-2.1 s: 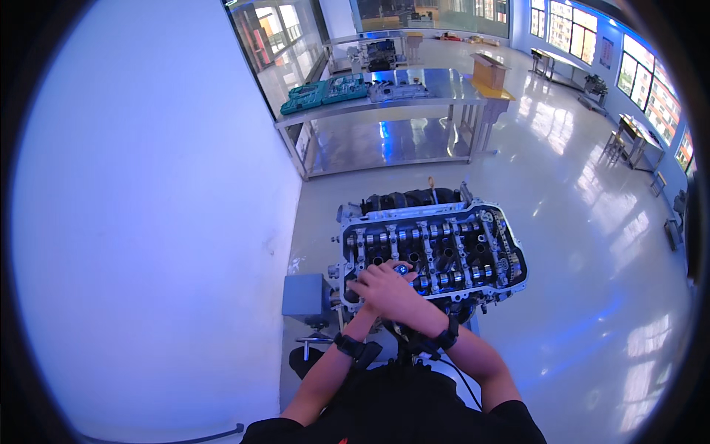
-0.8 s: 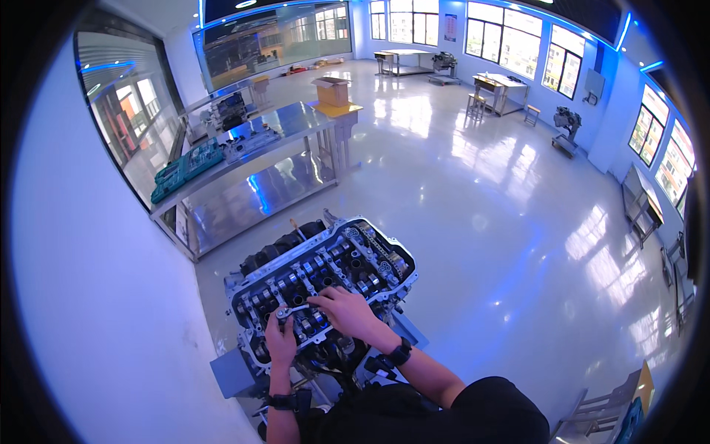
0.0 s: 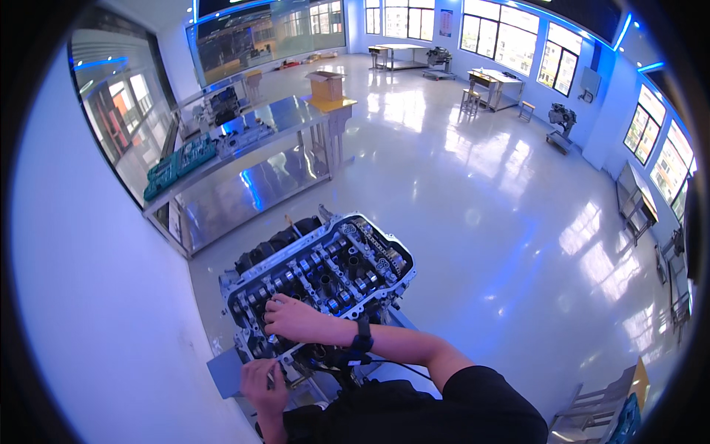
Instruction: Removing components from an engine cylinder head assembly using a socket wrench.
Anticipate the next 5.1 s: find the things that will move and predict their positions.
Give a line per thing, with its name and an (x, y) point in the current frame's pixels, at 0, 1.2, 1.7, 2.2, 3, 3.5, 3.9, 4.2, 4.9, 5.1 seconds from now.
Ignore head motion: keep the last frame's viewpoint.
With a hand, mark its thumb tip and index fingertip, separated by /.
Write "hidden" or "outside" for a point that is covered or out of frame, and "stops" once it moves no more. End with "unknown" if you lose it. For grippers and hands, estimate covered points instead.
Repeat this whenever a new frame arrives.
ratchet socket wrench with dark handle: (270, 335) (286, 285) (263, 309) (303, 331) (291, 291) (285, 335) (278, 324) (296, 287) (262, 320) (259, 318)
left hand: (278, 368)/(274, 363) (296, 317)/(285, 309) (294, 324)/(287, 314) (268, 362)/(268, 359) (297, 314)/(291, 310) (308, 357)/(299, 343) (288, 336)/(284, 325) (294, 323)/(288, 312) (265, 318)/(259, 298) (261, 325)/(256, 313)
right hand: (284, 334)/(274, 332) (292, 299)/(279, 289) (282, 314)/(265, 305) (307, 314)/(295, 320) (292, 303)/(295, 287) (298, 315)/(283, 320) (303, 315)/(294, 316) (296, 308)/(282, 309) (275, 329)/(269, 327) (273, 323)/(267, 321)

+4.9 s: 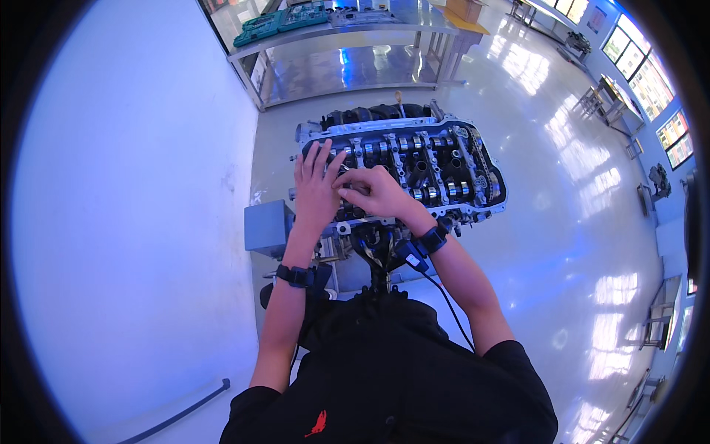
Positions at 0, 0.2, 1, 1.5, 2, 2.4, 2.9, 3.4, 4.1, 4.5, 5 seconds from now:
ratchet socket wrench with dark handle: (336, 180) (333, 177) (376, 176) (351, 156) (336, 184) (355, 207) (388, 174) (352, 169) (335, 191) (328, 190) (346, 207)
left hand: (338, 179)/(343, 155) (330, 185)/(331, 170) (357, 195)/(356, 169) (366, 197)/(363, 184) (374, 207)/(367, 186) (373, 197)/(369, 187) (374, 193)/(363, 192) (370, 192)/(366, 184) (374, 200)/(366, 189) stops
right hand: (347, 194)/(340, 189) (347, 187)/(341, 183) (389, 183)/(380, 174) (357, 188)/(346, 169) (350, 199)/(340, 179) (358, 213)/(359, 198) (401, 181)/(395, 174) (353, 188)/(345, 165) (350, 209)/(343, 191) (330, 203)/(333, 189) (360, 205)/(357, 197)

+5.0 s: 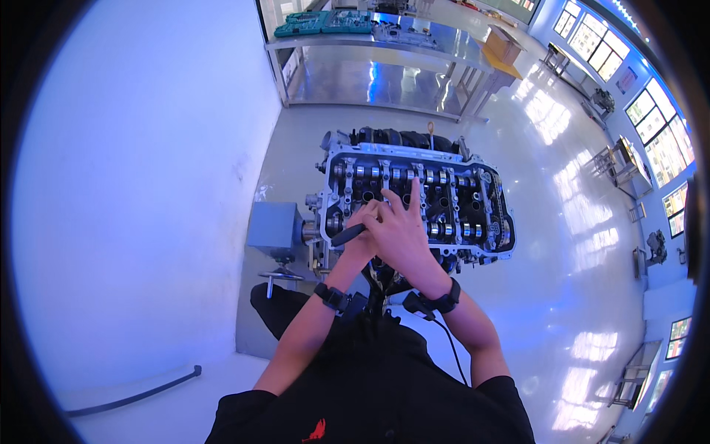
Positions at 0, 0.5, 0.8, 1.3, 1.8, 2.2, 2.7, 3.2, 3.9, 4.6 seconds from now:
ratchet socket wrench with dark handle: (362, 226) (407, 223) (404, 214) (403, 215) (403, 214) (403, 217) (413, 218) (413, 220) (401, 214) (403, 211)
right hand: (377, 227)/(375, 219) (415, 234)/(407, 229) (412, 223)/(404, 218) (410, 227)/(402, 220) (411, 228)/(402, 221) (408, 229)/(400, 223) (415, 227)/(407, 225) (413, 229)/(405, 225) (414, 225)/(402, 220) (413, 227)/(401, 221)

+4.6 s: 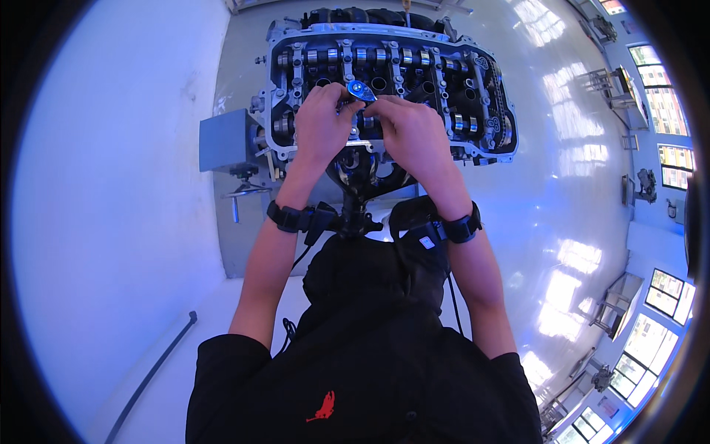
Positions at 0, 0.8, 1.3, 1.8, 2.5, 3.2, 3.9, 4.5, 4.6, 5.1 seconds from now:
ratchet socket wrench with dark handle: (375, 102) (373, 99) (375, 103) (376, 114) (362, 111) (360, 101) (367, 85) (369, 87) (368, 92) (376, 95)
left hand: (358, 106)/(350, 100) (354, 110)/(346, 99) (357, 111)/(349, 104) (358, 120)/(352, 111) (346, 112)/(341, 102) (350, 113)/(344, 102) (341, 102)/(338, 89) (354, 108)/(342, 100) (353, 107)/(341, 99) (359, 110)/(349, 96)
right hand: (390, 121)/(373, 115) (387, 117)/(372, 112) (389, 118)/(373, 113) (387, 130)/(372, 123) (373, 129)/(361, 124) (378, 125)/(362, 114) (386, 104)/(375, 105) (382, 109)/(370, 107) (381, 110)/(371, 110) (389, 110)/(377, 114)

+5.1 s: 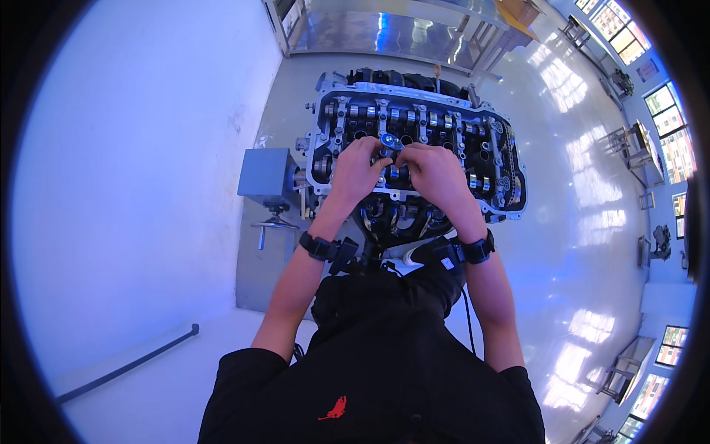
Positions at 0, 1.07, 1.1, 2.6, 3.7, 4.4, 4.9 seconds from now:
ratchet socket wrench with dark handle: (404, 150) (403, 150) (403, 150) (402, 145) (465, 161) (467, 199) (466, 224)
left hand: (388, 162)/(381, 149) (385, 161)/(380, 150) (385, 161)/(380, 149) (386, 164)/(380, 150) (385, 159)/(376, 154) (371, 151)/(375, 140) (377, 158)/(382, 147)
right hand: (413, 163)/(403, 165) (413, 166)/(404, 167) (413, 166)/(404, 168) (409, 161)/(403, 162) (465, 177)/(456, 174) (464, 213)/(457, 209) (462, 238)/(454, 233)

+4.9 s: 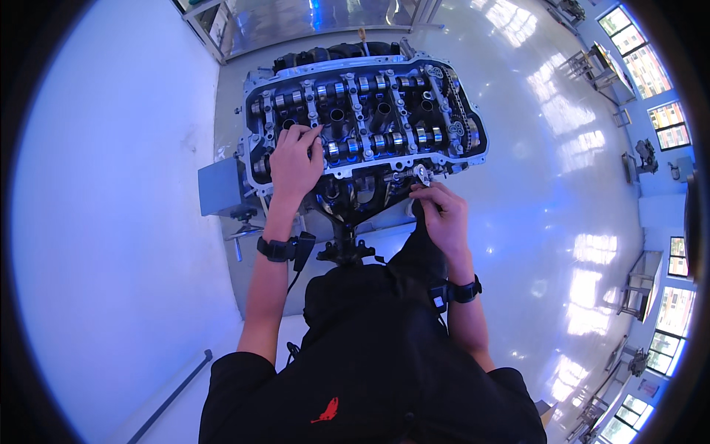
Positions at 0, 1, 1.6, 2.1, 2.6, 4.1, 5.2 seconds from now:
ratchet socket wrench with dark handle: (427, 184) (378, 130) (385, 124) (388, 123) (391, 124) (384, 110) (392, 136)
right hand: (426, 200)/(416, 197) (379, 140)/(375, 117) (378, 134)/(391, 119) (384, 131)/(401, 130) (388, 133)/(402, 131) (386, 118)/(390, 110) (397, 145)/(400, 125)

